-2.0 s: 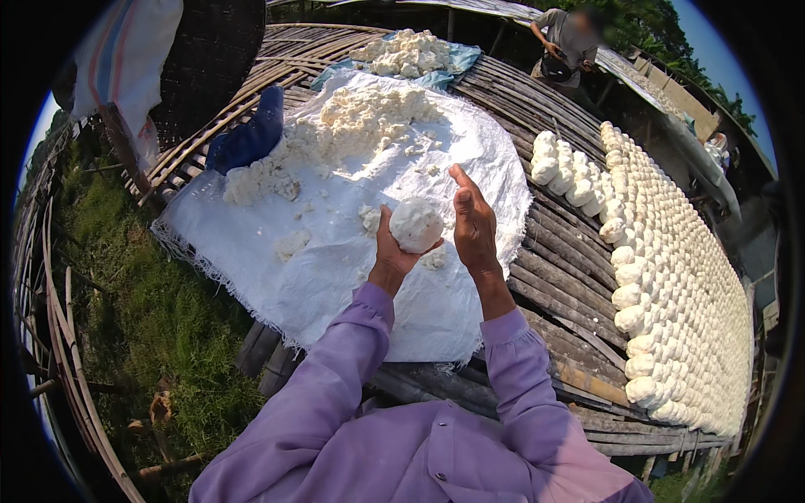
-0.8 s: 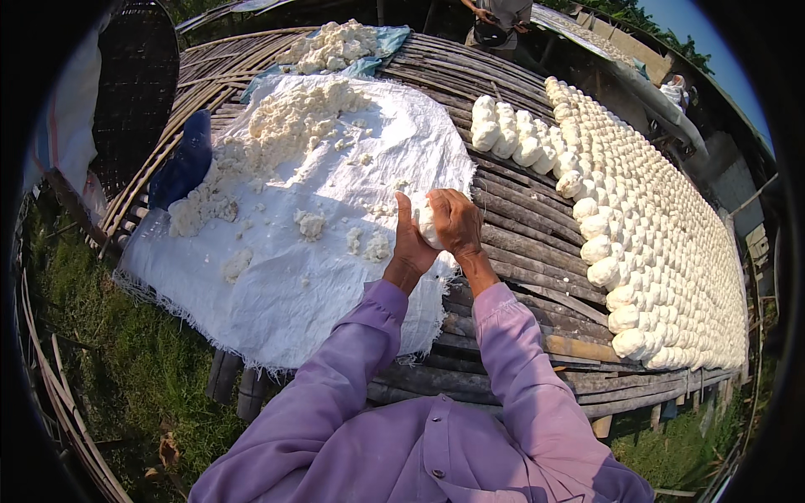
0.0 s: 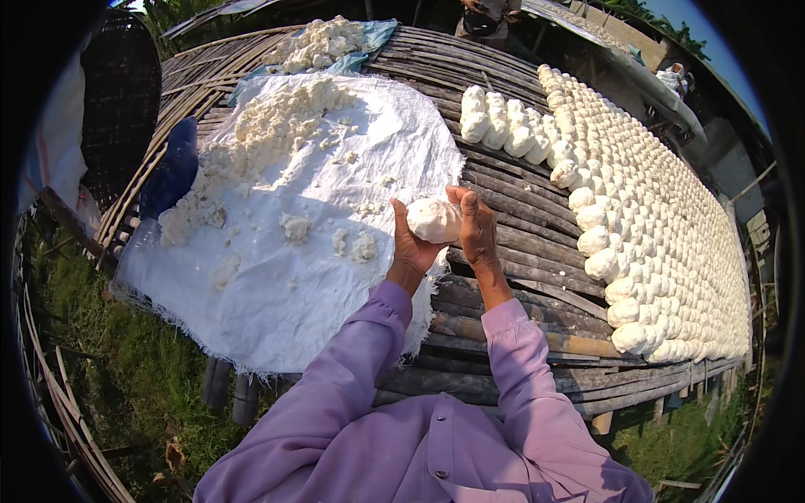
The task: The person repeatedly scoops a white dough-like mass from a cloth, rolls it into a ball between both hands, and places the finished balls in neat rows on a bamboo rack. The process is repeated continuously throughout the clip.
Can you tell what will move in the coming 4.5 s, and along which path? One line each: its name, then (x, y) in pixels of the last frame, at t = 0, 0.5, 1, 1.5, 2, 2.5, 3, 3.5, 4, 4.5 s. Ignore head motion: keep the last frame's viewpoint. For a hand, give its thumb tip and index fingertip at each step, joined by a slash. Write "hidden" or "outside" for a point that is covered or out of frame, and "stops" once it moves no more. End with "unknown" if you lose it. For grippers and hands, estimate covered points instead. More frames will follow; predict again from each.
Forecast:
white dough ball: (435, 221) (450, 212) (466, 207) (494, 199) (533, 221) (574, 191) (562, 176) (564, 192) stops
white woven sack cloth: (297, 229) (297, 229) (297, 229) (297, 229) (297, 229) (297, 229) (297, 229) (297, 229) (307, 240) (260, 219)
left hand: (390, 202)/(437, 198) (405, 198)/(448, 195) (425, 192)/(462, 191) (454, 178)/(490, 181) (496, 198)/(512, 213) (374, 236)/(376, 228) (266, 308)/(265, 296) (295, 290)/(271, 270) (335, 373)/(341, 336) (197, 296)/(200, 266)
right hand: (480, 196)/(457, 183) (495, 195)/(468, 185) (511, 191)/(481, 183) (539, 181)/(516, 173) (537, 219)/(540, 201) (570, 181)/(584, 177) (557, 186)/(568, 175) (464, 182)/(468, 175) (429, 173)/(443, 159) (333, 47)/(335, 44)

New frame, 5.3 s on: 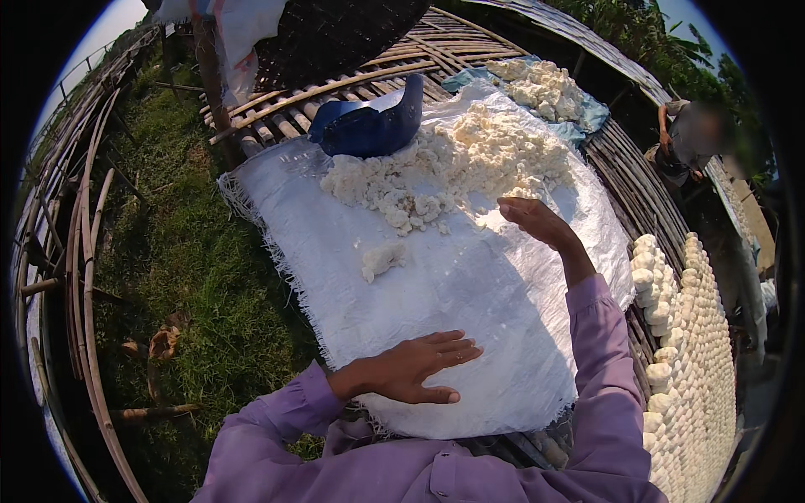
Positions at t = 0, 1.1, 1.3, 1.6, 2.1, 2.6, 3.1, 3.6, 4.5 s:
white dough ball: hidden hidden hidden (432, 219) (415, 226) (436, 239) (430, 212) (429, 220) (440, 262)
right hand: (508, 210)/(504, 203) (410, 231)/(419, 204) (419, 193)/(426, 185) (423, 190)/(429, 188) (412, 216)/(412, 212) (421, 227)/(434, 216) (444, 159)/(447, 170) (465, 165)/(460, 161) (476, 192)/(469, 190)

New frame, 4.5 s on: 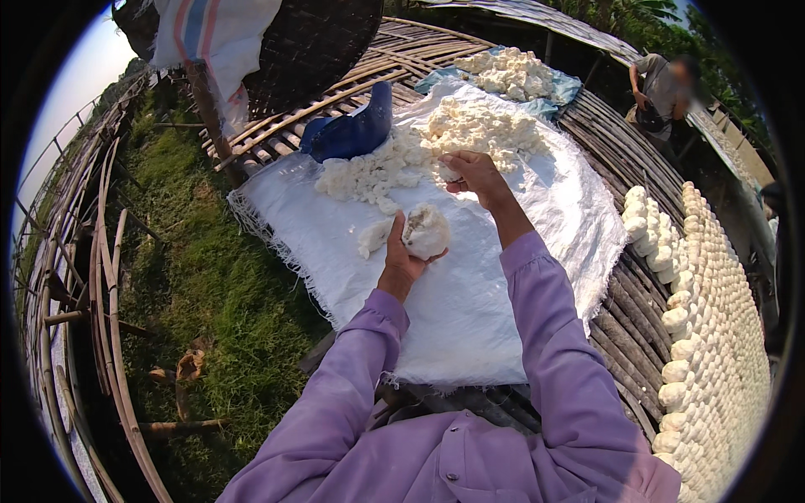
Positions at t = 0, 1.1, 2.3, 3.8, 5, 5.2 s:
white dough ball: (425, 233) (531, 259) (639, 347) (662, 341) (676, 343) (671, 335)
left hand: (395, 209)/(424, 211) (504, 225)/(526, 232) (612, 301)/(628, 318) (649, 306)/(655, 318) (637, 310)/(631, 307) (577, 290)/(573, 282)
right hand: (439, 161)/(436, 163) (552, 230)/(539, 233) (668, 334)/(663, 323) (683, 328)/(669, 317) (673, 336)/(682, 336) (665, 331)/(680, 328)

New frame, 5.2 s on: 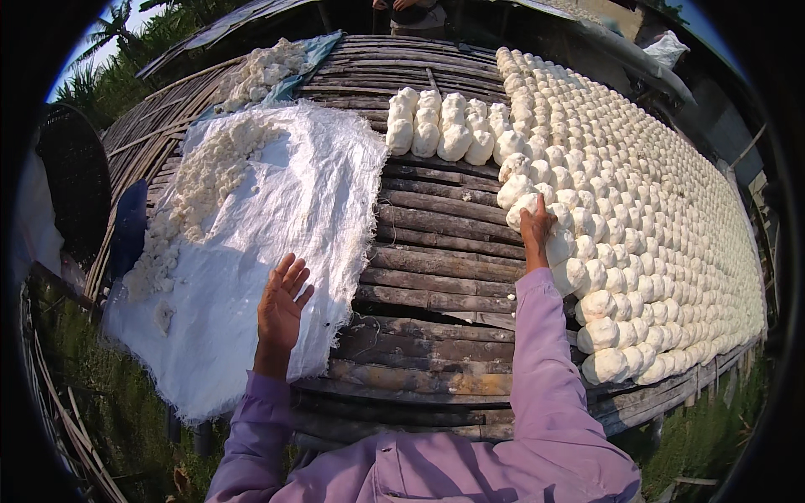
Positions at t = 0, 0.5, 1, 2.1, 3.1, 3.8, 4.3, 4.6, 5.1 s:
white dough ball: hidden hidden hidden (186, 239) (172, 245) (150, 278) (150, 269) (170, 258) (208, 258)
left hand: (271, 272)/(293, 257) (189, 334)/(180, 321) (141, 271)/(161, 264) (163, 230)/(184, 224) (143, 258)/(163, 239) (136, 284)/(158, 260) (135, 273)/(156, 247) (147, 252)/(175, 229) (184, 244)/(214, 222)
right hand: (520, 212)/(542, 196) (342, 185)/(351, 176) (181, 211)/(199, 203) (182, 224)/(187, 213) (163, 222)/(165, 230) (135, 260)/(144, 249) (138, 259)/(142, 247) (147, 236)/(160, 230) (186, 241)/(193, 232)

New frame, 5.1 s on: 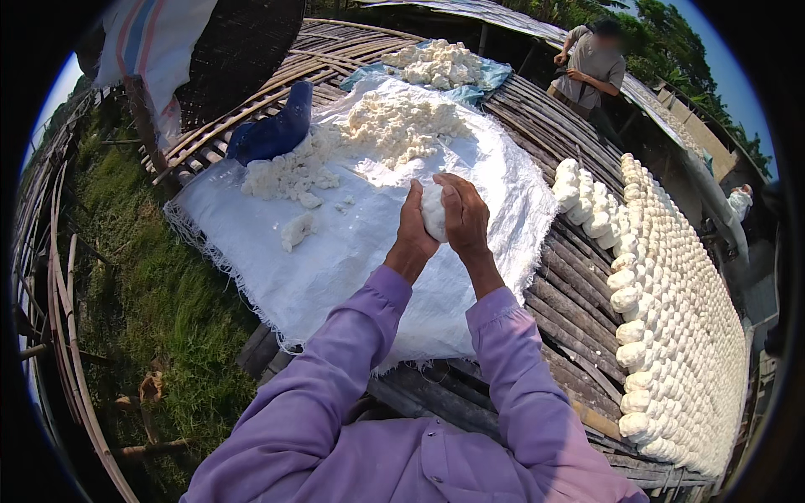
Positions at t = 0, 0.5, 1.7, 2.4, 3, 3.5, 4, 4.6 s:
white dough ball: (435, 210) (491, 242) (594, 303) (586, 320) (599, 320) (605, 312) (618, 315) (621, 325)
left hand: (406, 179)/(441, 180) (461, 205)/(495, 210) (545, 268)/(568, 282) (567, 285)/(582, 299) (580, 285)/(593, 301) (589, 279)/(604, 299) (590, 280)/(603, 300) (572, 283)/(568, 284)
right hand: (449, 185)/(440, 178) (505, 215)/(502, 200) (621, 298)/(597, 279) (641, 326)/(628, 302) (621, 304)/(607, 296) (618, 297)/(600, 295) (634, 310)/(619, 297) (609, 325)/(627, 331)

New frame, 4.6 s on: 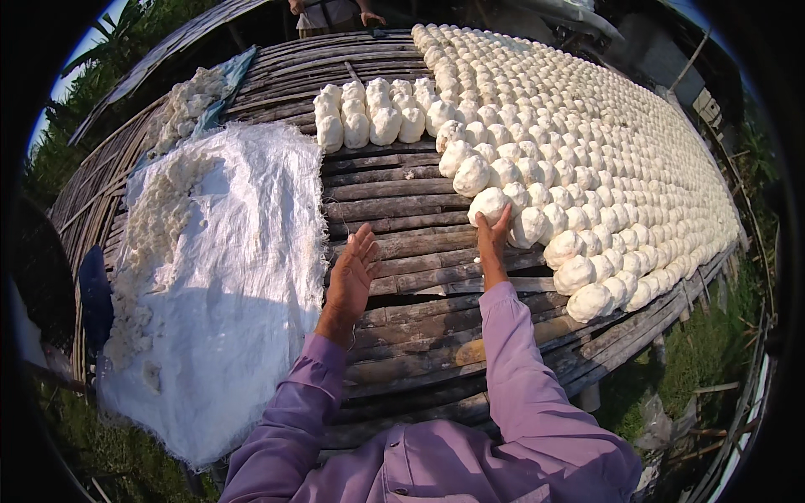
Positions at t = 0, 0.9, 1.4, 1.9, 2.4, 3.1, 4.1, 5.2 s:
white dough ball: hidden hidden hidden (160, 257) (137, 288) (136, 328) (126, 332) (129, 328)
left hand: (349, 239)/(367, 229) (139, 375)/(143, 358) (134, 243)/(148, 242) (139, 254)/(152, 248) (131, 289)/(137, 276) (123, 335)/(132, 309) (111, 343)/(125, 312) (114, 341)/(129, 309)
right hand: (478, 214)/(508, 203) (151, 248)/(163, 235) (149, 231)/(164, 217) (152, 247)/(168, 242) (117, 284)/(123, 271) (119, 313)/(119, 301) (107, 310)/(111, 305) (110, 306)/(114, 298)

